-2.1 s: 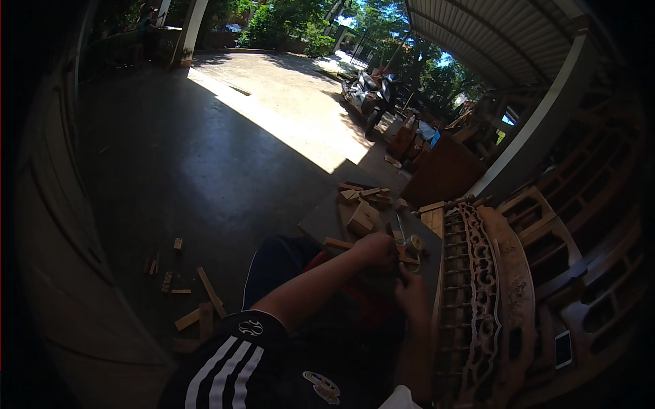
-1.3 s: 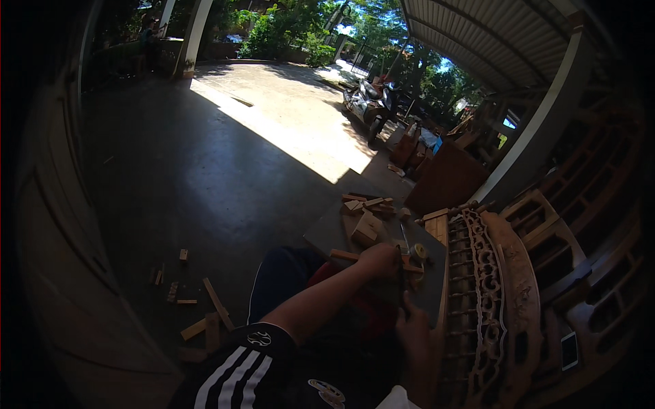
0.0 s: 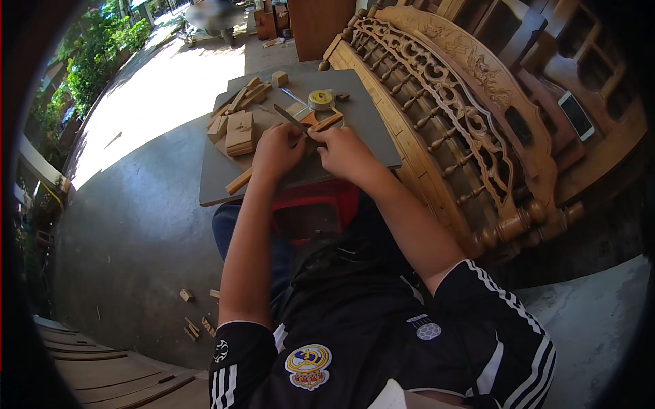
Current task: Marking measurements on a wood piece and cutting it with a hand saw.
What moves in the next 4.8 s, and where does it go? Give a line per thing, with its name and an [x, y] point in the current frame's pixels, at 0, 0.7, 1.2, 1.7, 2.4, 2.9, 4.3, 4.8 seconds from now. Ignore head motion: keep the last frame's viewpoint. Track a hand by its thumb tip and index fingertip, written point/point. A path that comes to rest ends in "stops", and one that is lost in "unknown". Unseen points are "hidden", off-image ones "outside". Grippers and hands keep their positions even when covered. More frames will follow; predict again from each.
small hand saw with reddish handle: [303, 129] [315, 141] [300, 131] [307, 139] [304, 130] [311, 138] [342, 170] [335, 166]
left hand: [302, 140]/[297, 136] [289, 139]/[284, 134] [292, 141]/[287, 136] [295, 139]/[288, 135] stops
right hand: [322, 151]/[312, 133] [337, 168]/[324, 150] [315, 156]/[304, 138] [330, 168]/[318, 151] [325, 155]/[313, 142] [332, 168]/[320, 149] [367, 196]/[349, 175] [358, 190]/[345, 170]

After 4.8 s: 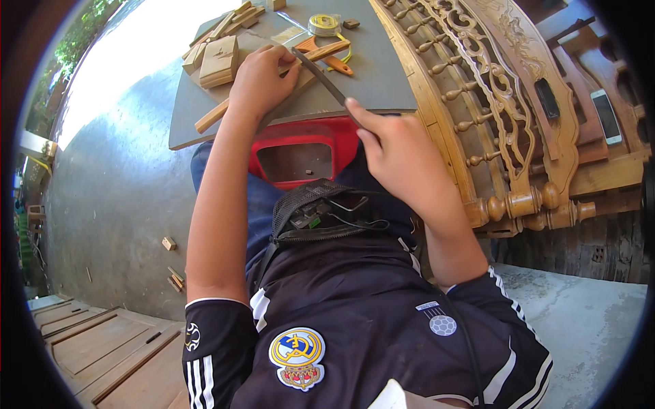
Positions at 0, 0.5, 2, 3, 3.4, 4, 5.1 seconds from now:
small hand saw with reddish handle: [341, 99] [331, 87] [316, 65] [333, 78] [368, 107] [422, 102] [370, 64]
long notched wooden stick: [272, 79] [274, 79] [273, 81] [269, 78] [271, 74] [308, 65] [227, 193]
left hand: [297, 66]/[290, 60] [298, 65]/[289, 60] [298, 61]/[289, 57] [291, 60]/[285, 56] [291, 59]/[285, 56] [300, 76]/[297, 69] [304, 179]/[284, 169]
right hand: [367, 133]/[353, 106] [357, 118]/[344, 91] [336, 96]/[325, 73] [354, 101]/[339, 80] [411, 154]/[398, 119] [433, 138]/[434, 104] [312, 172]/[301, 151]

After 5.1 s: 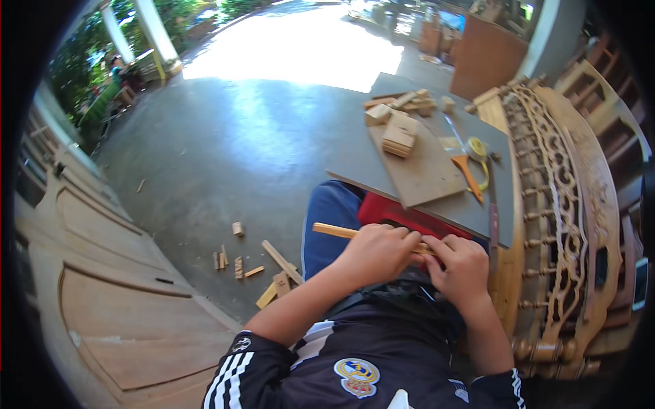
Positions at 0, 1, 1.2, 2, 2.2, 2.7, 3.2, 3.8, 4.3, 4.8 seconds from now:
long notched wooden stick: [377, 239] [463, 166] [470, 171] [476, 182] [476, 182] [476, 182] [466, 182] [430, 199] [406, 190] [407, 193]
paintbrush with orange handle: [462, 163] [462, 163] [462, 163] [462, 163] [462, 163] [462, 163] [467, 167] [470, 180] [451, 219] [479, 213]
thick layered wooden block: [400, 135] [403, 137] [415, 133] [417, 156] [397, 148] [394, 139] stops
left hand: [418, 261]/[408, 245] [401, 159]/[391, 139] [418, 154]/[402, 122] [412, 174]/[402, 139] [396, 169]/[374, 139] [419, 193]/[408, 174] [480, 245]/[473, 240] [405, 250]/[426, 250] [368, 234]/[389, 248] [353, 235]/[377, 255]
right hand: [427, 258]/[429, 241] [484, 219]/[489, 192] [490, 218]/[501, 191] [492, 215]/[501, 207] [493, 216]/[502, 207] [474, 189]/[476, 177] [474, 201]/[482, 184] [489, 203]/[490, 191] [457, 228]/[468, 220] [474, 224]/[484, 237]

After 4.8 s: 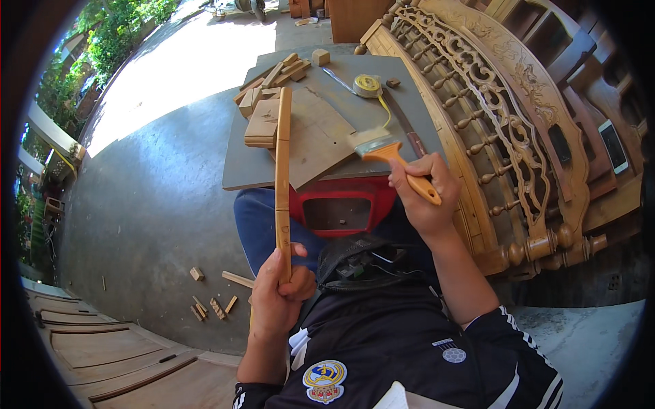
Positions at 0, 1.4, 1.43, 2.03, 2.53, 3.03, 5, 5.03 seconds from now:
long notched wooden stick: [283, 182] [254, 179] [253, 177] [283, 213] [171, 293] [155, 258] [301, 78] [302, 75]
paintbrush with orange handle: [389, 153] [371, 139] [370, 140] [375, 131] [324, 145] [329, 100] [340, 72] [345, 64]
left hand: [265, 246]/[299, 252] [358, 402]/[316, 346] [355, 403]/[314, 345] outside/[334, 383] [375, 405]/[306, 395] [324, 389]/[269, 359] [264, 118]/[283, 132] [269, 113]/[287, 128]
right hand: [388, 168]/[406, 176] [372, 155]/[389, 155] [371, 155]/[389, 156] [373, 139]/[386, 139] [341, 136]/[352, 136] [336, 99]/[346, 100] [359, 65]/[353, 69] [365, 54]/[360, 57]

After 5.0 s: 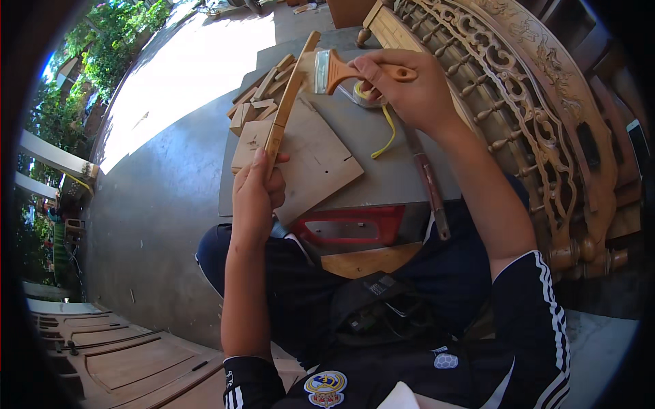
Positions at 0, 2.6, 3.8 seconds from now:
long notched wooden stick: [287, 105] [353, 133] [336, 79]
paintbrush with orange handle: [341, 72] [426, 128] [391, 107]
left hand: [260, 149]/[284, 162] [343, 144]/[357, 168] [312, 126]/[332, 132]
right hand: [358, 66]/[354, 67] [460, 122]/[461, 117] [418, 122]/[416, 112]

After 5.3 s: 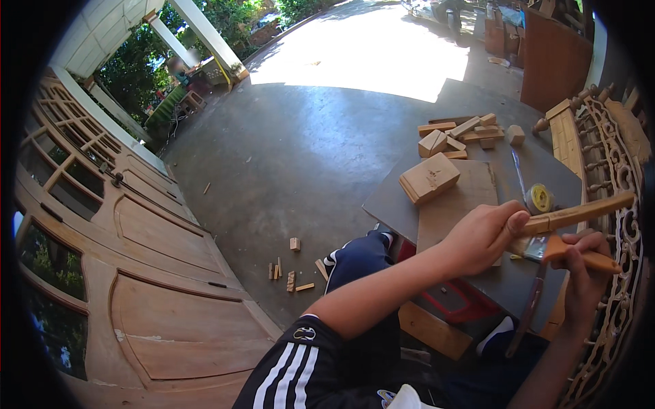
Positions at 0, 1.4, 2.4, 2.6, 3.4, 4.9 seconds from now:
small hand saw with reddish handle: [537, 285] [537, 285] [537, 285] [537, 285] [555, 274] [498, 249]
long notched wooden stick: [566, 217] [546, 197] [486, 194] [480, 211] [488, 212] [492, 199]
paintbrush with orange handle: [558, 251] [576, 229] [567, 195] stops
left hand: [527, 216]/[523, 218] [512, 214]/[517, 220] [446, 192]/[434, 206] [440, 220]/[425, 224] [471, 232]/[465, 218] [469, 214]/[467, 201]
right hand: [576, 250]/[578, 249] [580, 256]/[566, 278] [571, 223]/[575, 217] [568, 251]/[572, 250] [553, 302]/[564, 298] [499, 288]/[504, 245]

